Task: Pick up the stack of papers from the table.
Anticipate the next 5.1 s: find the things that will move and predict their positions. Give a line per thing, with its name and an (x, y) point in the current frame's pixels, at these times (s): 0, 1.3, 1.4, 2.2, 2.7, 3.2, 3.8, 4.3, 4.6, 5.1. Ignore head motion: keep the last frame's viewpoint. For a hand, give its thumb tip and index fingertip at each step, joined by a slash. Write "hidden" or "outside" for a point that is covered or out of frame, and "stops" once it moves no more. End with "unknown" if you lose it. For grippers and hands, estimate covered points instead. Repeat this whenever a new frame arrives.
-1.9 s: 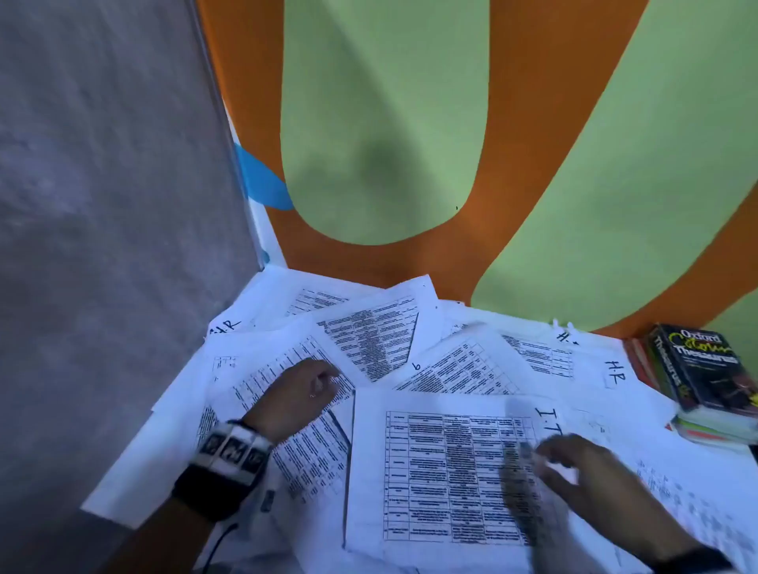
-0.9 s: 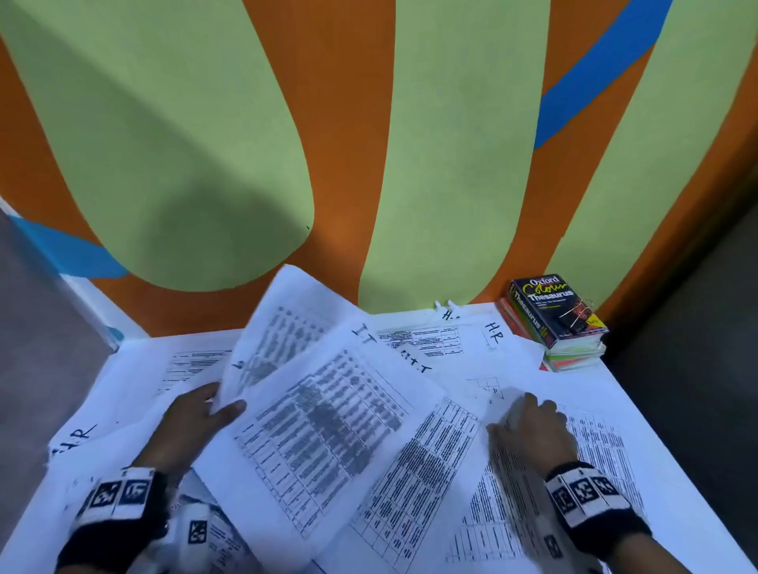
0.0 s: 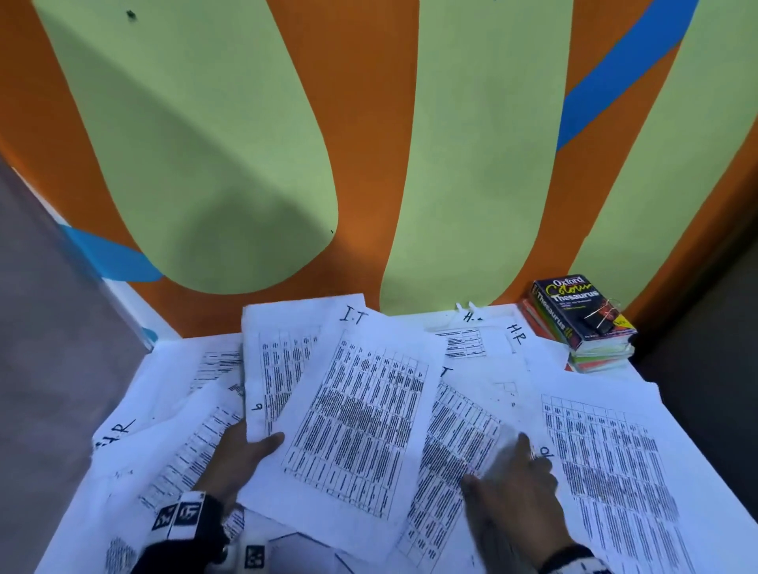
stack of printed papers: (349, 426) (357, 371) (415, 366) (391, 338) (390, 328) (389, 329) (163, 330) (54, 328) (54, 314) (88, 353)
printed sheets with punched corner: (195, 462) (195, 462) (195, 462) (195, 462) (195, 462) (195, 462) (222, 512) (203, 477) (355, 393) (371, 384)
left hand: (284, 435)/(283, 422) (312, 397)/(309, 383) (326, 403)/(323, 380) (343, 350)/(329, 333) (349, 320)/(318, 307) (352, 342)/(337, 337) (142, 354)/(141, 374) (48, 363)/(36, 360) (55, 345)/(52, 361) (82, 376)/(87, 398)
right hand: (458, 473)/(519, 441) (521, 343)/(517, 341) (488, 347)/(512, 360) (452, 337)/(459, 294) (448, 313)/(450, 290) (449, 313)/(455, 291) (292, 430)/(308, 409) (295, 406)/(294, 411) (406, 331)/(412, 335) (421, 347)/(419, 345)

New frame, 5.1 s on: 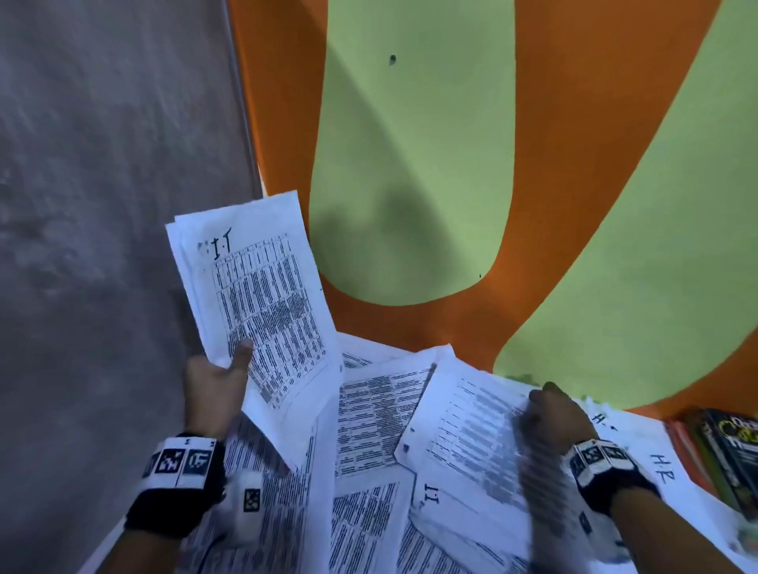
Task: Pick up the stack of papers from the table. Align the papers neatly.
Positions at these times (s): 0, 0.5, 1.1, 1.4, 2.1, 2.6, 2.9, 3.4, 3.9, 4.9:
stack of printed papers: (263, 320) (272, 345) (294, 346) (302, 346) (349, 334) (429, 383) (522, 392) (536, 358) (517, 396) (501, 382)
printed sheets with punched corner: (497, 456) (500, 467) (500, 495) (503, 477) (610, 336) (605, 355) hidden hidden hidden hidden
left hand: (251, 335)/(247, 355) (257, 361)/(246, 395) (284, 361)/(272, 381) (292, 362)/(269, 374) (331, 352)/(312, 378) (427, 354)/(427, 367) (471, 388)/(460, 368) (484, 368)/(454, 366) (493, 393)/(465, 370) (472, 381)/(441, 399)
right hand: (532, 425)/(532, 422) (530, 443)/(535, 439) (537, 461)/(533, 451) (546, 440)/(532, 428) (658, 354)/(659, 353) (616, 389)/(662, 425) (571, 401)/(573, 400) (582, 384)/(607, 360) (583, 408)/(596, 381) outside

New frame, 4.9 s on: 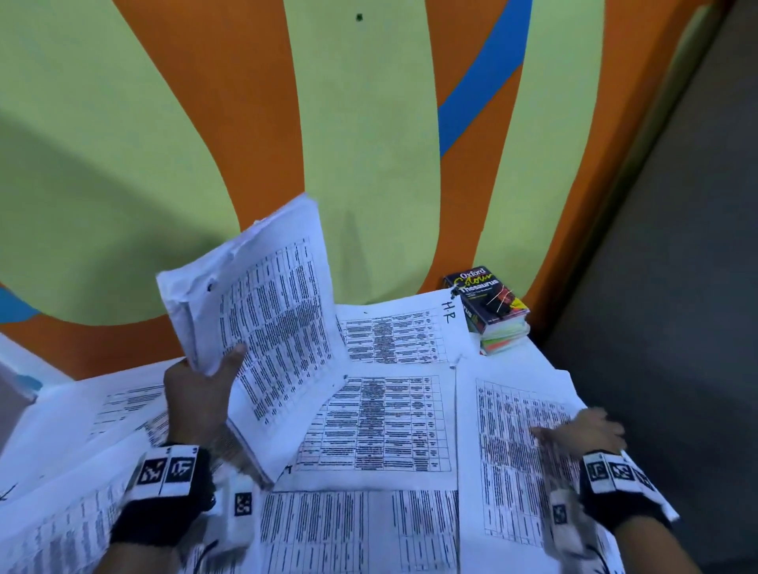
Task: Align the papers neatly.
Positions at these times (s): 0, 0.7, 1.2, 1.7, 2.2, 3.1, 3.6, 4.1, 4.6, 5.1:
stack of printed papers: (270, 331) (256, 335) (159, 350) (109, 373) outside outside (88, 360) (261, 358) (292, 342) (286, 338)
printed sheets marked HR: (521, 462) (541, 392) (375, 414) (376, 380) (257, 364) (194, 367) (232, 289) hidden hidden hidden
left hand: (246, 344)/(216, 376) (231, 344)/(212, 375) (116, 369)/(111, 391) (48, 404)/(44, 415) outside outside (56, 367)/(55, 375) (188, 349)/(183, 343) (239, 334)/(229, 315) (235, 324)/(220, 334)
right hand: (527, 433)/(602, 426) (565, 361)/(573, 342) (381, 382)/(385, 365) (407, 342)/(405, 335) (266, 329)/(275, 314) (249, 327)/(221, 310) (313, 250)/(339, 253) (310, 323)/(305, 309) (332, 307)/(353, 256) (342, 307)/(351, 255)

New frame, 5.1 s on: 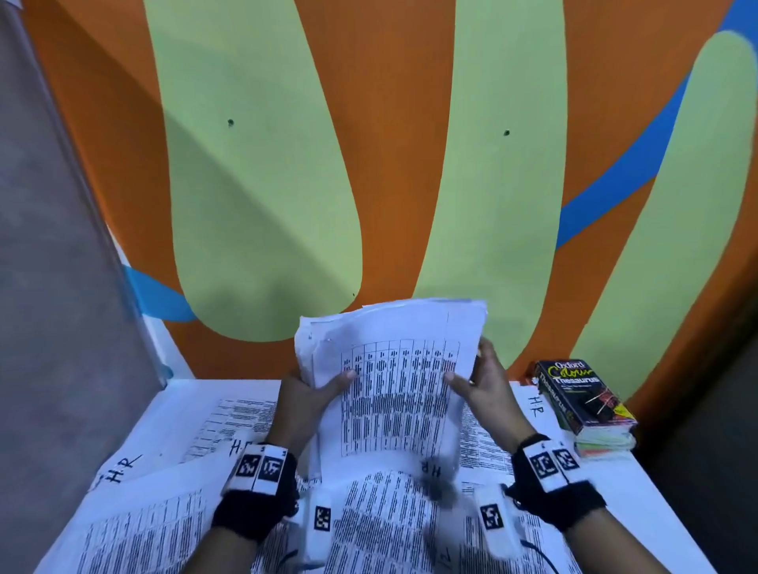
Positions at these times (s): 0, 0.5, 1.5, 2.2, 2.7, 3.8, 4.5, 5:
stack of printed papers: (393, 391) (409, 400) (169, 310) (185, 325) (233, 321) (278, 359) (321, 381) (338, 395)
printed sheets marked HR: (142, 533) (142, 533) outside (254, 551) (369, 467) (493, 383) (466, 364) (490, 341)
left hand: (356, 367)/(340, 372) (375, 386)/(355, 397) (132, 337)/(129, 370) (153, 347)/(142, 388) (198, 336)/(189, 370) (239, 359)/(222, 389) (312, 368)/(293, 400) (333, 399)/(337, 394)
right hand: (447, 373)/(463, 326) (461, 396)/(465, 390) (161, 571)/(226, 493) (308, 500)/(348, 434) (420, 473)/(427, 487) (541, 387)/(545, 366) (504, 322)/(504, 310) (544, 316)/(544, 301)

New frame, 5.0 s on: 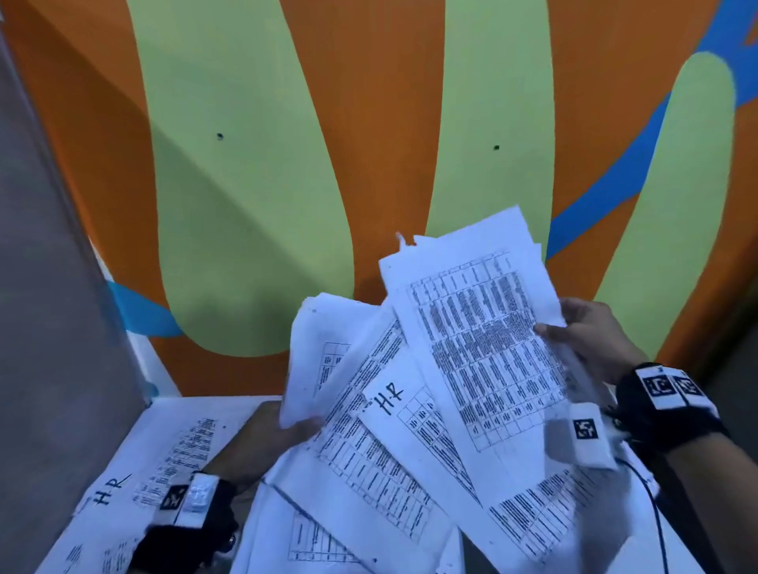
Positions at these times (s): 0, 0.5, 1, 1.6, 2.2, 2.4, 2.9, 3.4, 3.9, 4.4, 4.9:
stack of printed papers: (332, 414) (331, 421) (348, 451) (353, 448) (367, 435) (421, 436) (419, 437) (422, 451) (425, 428) (427, 427) (407, 409)
printed sheets marked HR: (486, 355) (597, 301) (525, 495) (522, 566) (495, 441) hidden hidden hidden hidden hidden hidden
left hand: (327, 420)/(330, 413) (278, 443)/(275, 425) (299, 462)/(302, 451) (303, 466)/(307, 463) (337, 451)/(341, 440) (352, 446)/(354, 441) (351, 452)/(355, 439) (382, 439)/(372, 432) (395, 422)/(371, 433) (395, 403)/(367, 419) (374, 409)/(365, 447)
right hand: (538, 328)/(537, 313) (617, 336)/(593, 327) (572, 477)/(567, 479) (570, 528)/(585, 526) (524, 417)/(514, 412) (497, 423)/(485, 410) (490, 414)/(482, 401) (476, 414)/(471, 400) (480, 405)/(493, 383) (489, 404)/(493, 375) (457, 460)/(483, 436)

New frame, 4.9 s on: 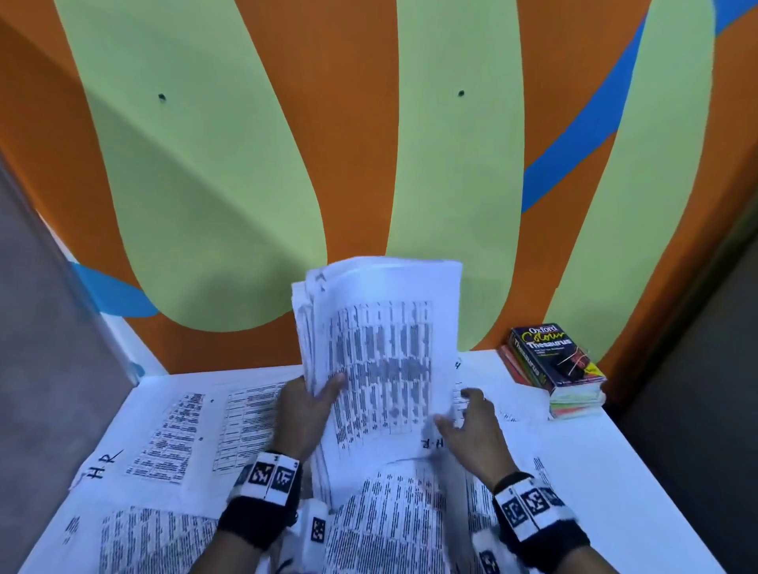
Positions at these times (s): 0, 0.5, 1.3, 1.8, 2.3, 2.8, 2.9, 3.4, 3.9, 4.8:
stack of printed papers: (379, 369) (294, 334) (195, 316) (125, 346) (188, 336) (219, 341) (218, 345) (281, 350) (393, 386) (398, 370)
printed sheets marked 12: (385, 527) (388, 518) (353, 440) (292, 421) (408, 440) (398, 404) (412, 401) (377, 327) hidden hidden
left hand: (347, 372)/(338, 408) (271, 351)/(263, 382) (158, 334)/(146, 342) (91, 368)/(89, 380) (156, 352)/(146, 353) (180, 352)/(178, 363) (180, 352)/(177, 366) (265, 346)/(243, 377) (346, 365)/(342, 360) (370, 365)/(355, 369)
right hand: (434, 416)/(461, 391) (443, 496)/(480, 436) (407, 454)/(404, 455) (337, 425)/(344, 432) (449, 420)/(439, 458) (450, 397)/(452, 411) (450, 398)/(464, 403) (479, 320)/(469, 303) (446, 337)/(449, 310) (444, 362)/(454, 331)

